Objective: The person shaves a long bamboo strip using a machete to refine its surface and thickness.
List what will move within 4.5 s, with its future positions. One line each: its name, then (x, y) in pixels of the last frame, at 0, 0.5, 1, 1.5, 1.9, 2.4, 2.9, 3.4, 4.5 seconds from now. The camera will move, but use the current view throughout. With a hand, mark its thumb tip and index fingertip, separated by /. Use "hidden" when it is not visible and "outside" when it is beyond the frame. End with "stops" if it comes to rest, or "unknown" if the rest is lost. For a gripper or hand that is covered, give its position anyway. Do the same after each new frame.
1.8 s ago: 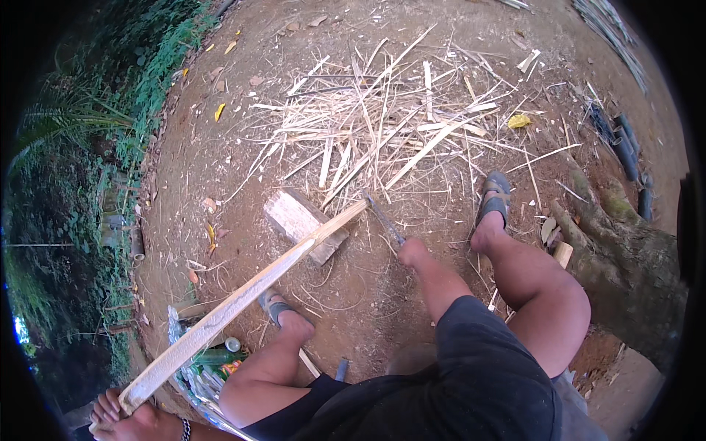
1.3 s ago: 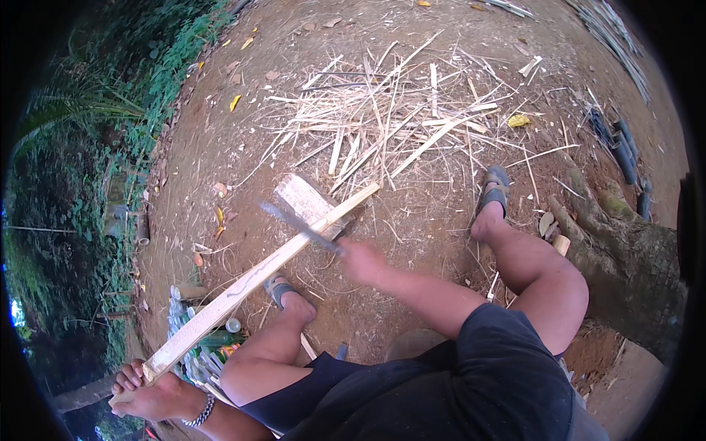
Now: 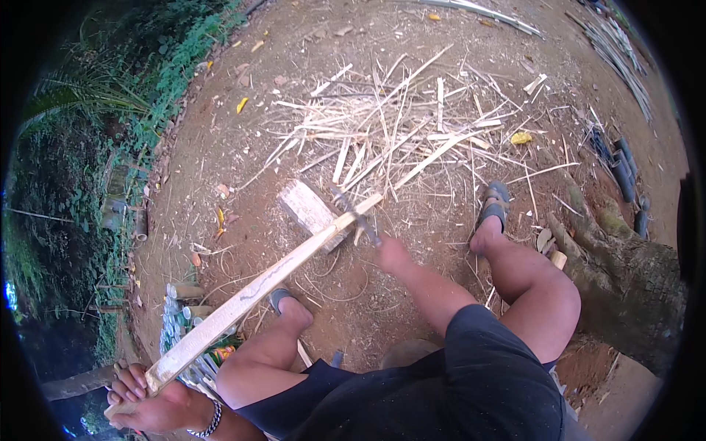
long bamboo strip: (268, 280) (272, 265) (276, 262) (247, 296) (244, 333) (235, 365) (201, 335) (208, 333) (243, 340)
machete with orange handle: (362, 220) (389, 228) (396, 224) (398, 221) (418, 196) (430, 179) (443, 182) (307, 231) (265, 277)
left hand: (111, 421)/(123, 400) (90, 395)/(106, 383) (91, 394)/(108, 383) unknown
right hand: (373, 253)/(376, 250) (394, 252)/(395, 246) (403, 251)/(404, 253) (382, 231)/(381, 236) (387, 205)/(390, 206) (403, 203)/(408, 201) (434, 205)/(439, 205) (332, 276)/(339, 262) (337, 302)/(336, 291)

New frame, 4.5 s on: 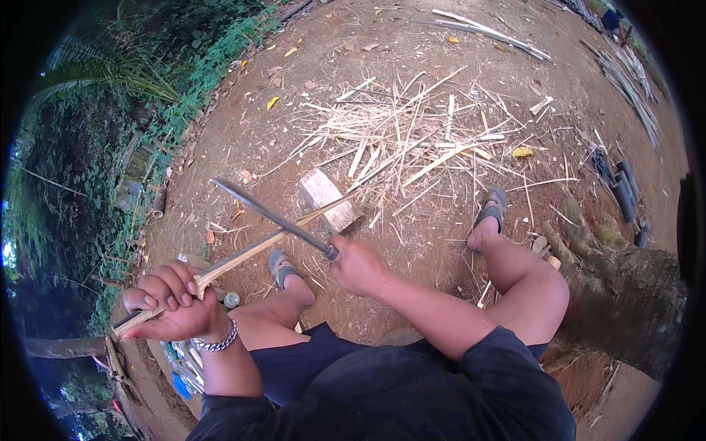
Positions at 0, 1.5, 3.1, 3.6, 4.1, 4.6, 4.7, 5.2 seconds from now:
long bamboo strip: (265, 244) (292, 199) (267, 254) (313, 204) (351, 178) (427, 132) (427, 114) (333, 125)
machete with orange handle: (287, 225) (363, 193) (435, 166) (494, 141) (577, 122) hidden hidden outside
left hand: (123, 338)/(152, 302) (78, 265)/(109, 240) (98, 395)/(94, 368) (145, 308)/(151, 294) (165, 275)/(174, 265) (201, 195)/(198, 201) (203, 152)/(201, 140) (288, 51)/(277, 50)
right hand: (346, 257)/(346, 248) (395, 219)/(395, 214) (412, 162)/(412, 164) (470, 132)/(461, 120) (556, 108)/(537, 87) unknown

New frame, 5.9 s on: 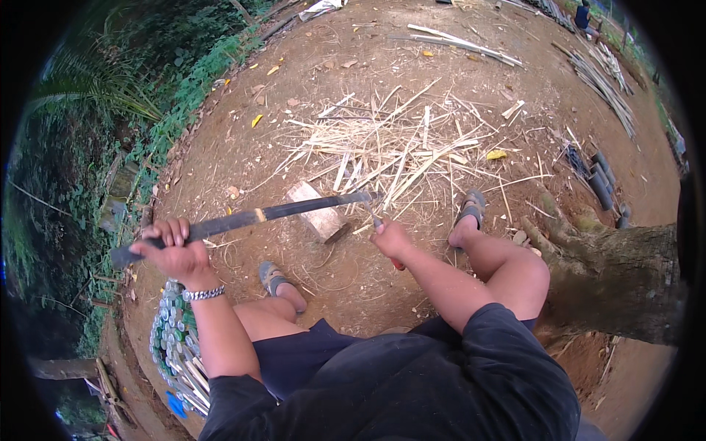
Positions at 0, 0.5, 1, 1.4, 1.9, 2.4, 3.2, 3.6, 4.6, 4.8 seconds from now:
long bamboo strip: (252, 217) (274, 215) (276, 228) (273, 239) (272, 214) (253, 221) (275, 231) (275, 229) (271, 239) (267, 234)
machete with orange handle: (376, 220) (368, 210) (348, 203) (375, 211) (399, 216) (392, 219) (320, 223) (304, 234) (401, 210) (395, 216)
left hand: (132, 253)/(157, 234) (134, 273)/(167, 260) (120, 276)/(155, 263) (110, 279)/(147, 260) (126, 251)/(152, 240) (122, 267)/(148, 249) (142, 297)/(169, 277) (137, 286)/(165, 268) (118, 279)/(150, 256) (122, 275)/(155, 257)
right hand: (375, 234)/(378, 232) (379, 226)/(380, 223) (380, 224)/(379, 222) (396, 225)/(396, 223) (404, 234)/(408, 235) (394, 237)/(399, 239) (353, 255)/(354, 247) (354, 252)/(351, 246) (411, 230)/(414, 229) (400, 236)/(405, 234)

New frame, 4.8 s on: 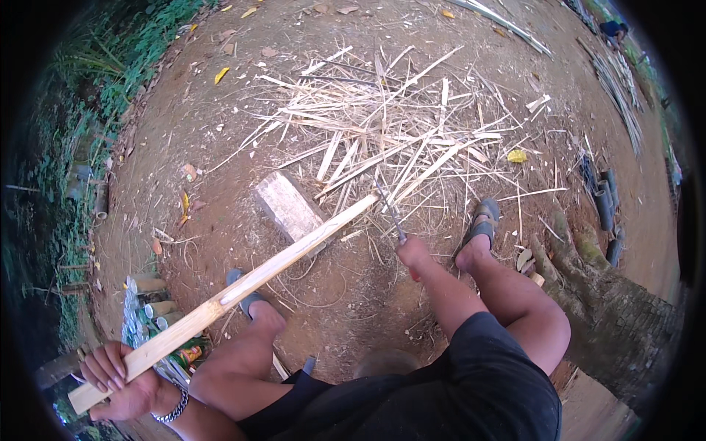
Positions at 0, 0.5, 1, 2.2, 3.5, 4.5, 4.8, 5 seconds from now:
long bamboo strip: (232, 295) (239, 341) (248, 351) (250, 327) (245, 295) (245, 285) (243, 285) (238, 279)
machete with orange handle: (395, 218) (293, 250) (318, 237) (316, 259) (386, 212) (340, 219) (392, 210) (402, 211)
left hand: (87, 421)/(104, 389) outside/(131, 426) outside/(141, 439) outside/(139, 427) (88, 410)/(114, 397) (90, 395)/(114, 380) (91, 393)/(113, 377) (84, 389)/(101, 363)
right hand: (400, 246)/(404, 241) (341, 292)/(341, 280) (351, 290)/(353, 278) (356, 292)/(356, 279) (402, 247)/(402, 245) (380, 255)/(379, 247) (405, 244)/(407, 237) (409, 245)/(412, 241)

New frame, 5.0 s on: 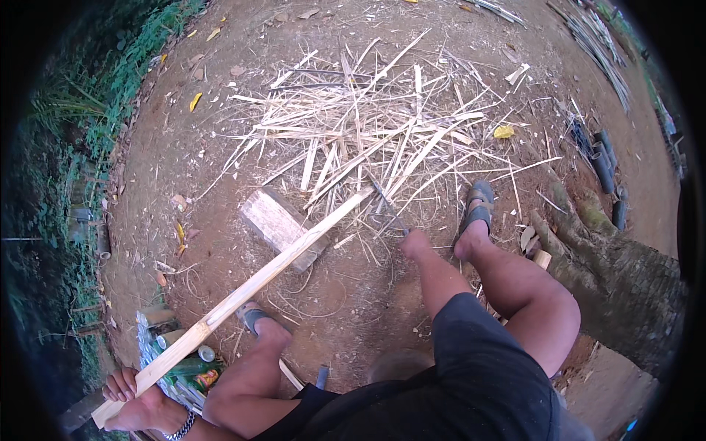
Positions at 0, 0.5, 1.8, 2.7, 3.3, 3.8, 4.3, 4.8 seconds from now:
long bamboo strip: (232, 303) (226, 329) (228, 308) (216, 368) (239, 394) (237, 368) (236, 339) (239, 309)
machete with orange handle: (390, 207) (275, 253) (383, 207) (368, 236) (288, 284) (316, 259) (292, 247) (283, 257)
left hand: (105, 424)/(116, 398) outside/(131, 432) outside/(122, 420) outside/(119, 437) outside outside outside outside/(123, 426)
right hand: (403, 241)/(406, 236) (329, 296)/(325, 283) (402, 238)/(403, 232) (378, 261)/(380, 258) (342, 315)/(342, 306) (359, 300)/(358, 290) (346, 275)/(343, 265) (350, 256)/(343, 250)

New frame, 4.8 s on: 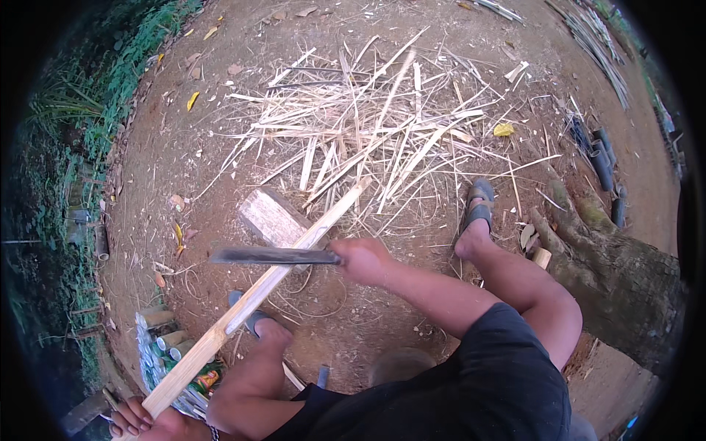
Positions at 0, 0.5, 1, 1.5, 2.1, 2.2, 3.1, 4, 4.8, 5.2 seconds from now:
long bamboo strip: (240, 311) (237, 310) (229, 359) (254, 392) (243, 350) (244, 348) (232, 323) (245, 357) (235, 301) (237, 299)
machete with orange handle: (285, 257) (379, 205) (309, 240) (316, 264) (357, 235) (387, 212) (397, 203) (325, 230) (334, 203) (373, 185)
left hand: outside/(124, 432) outside/(120, 426) outside outside outside outside outside/(128, 436) outside outside/(128, 431) outside/(128, 424)
right hand: (353, 256)/(346, 250) (386, 230)/(389, 225) (347, 285)/(347, 277) (359, 305)/(360, 294) (379, 265)/(375, 255) (400, 240)/(400, 233) (405, 228)/(408, 224) (359, 275)/(358, 265) (366, 233)/(366, 227) (389, 215)/(391, 210)

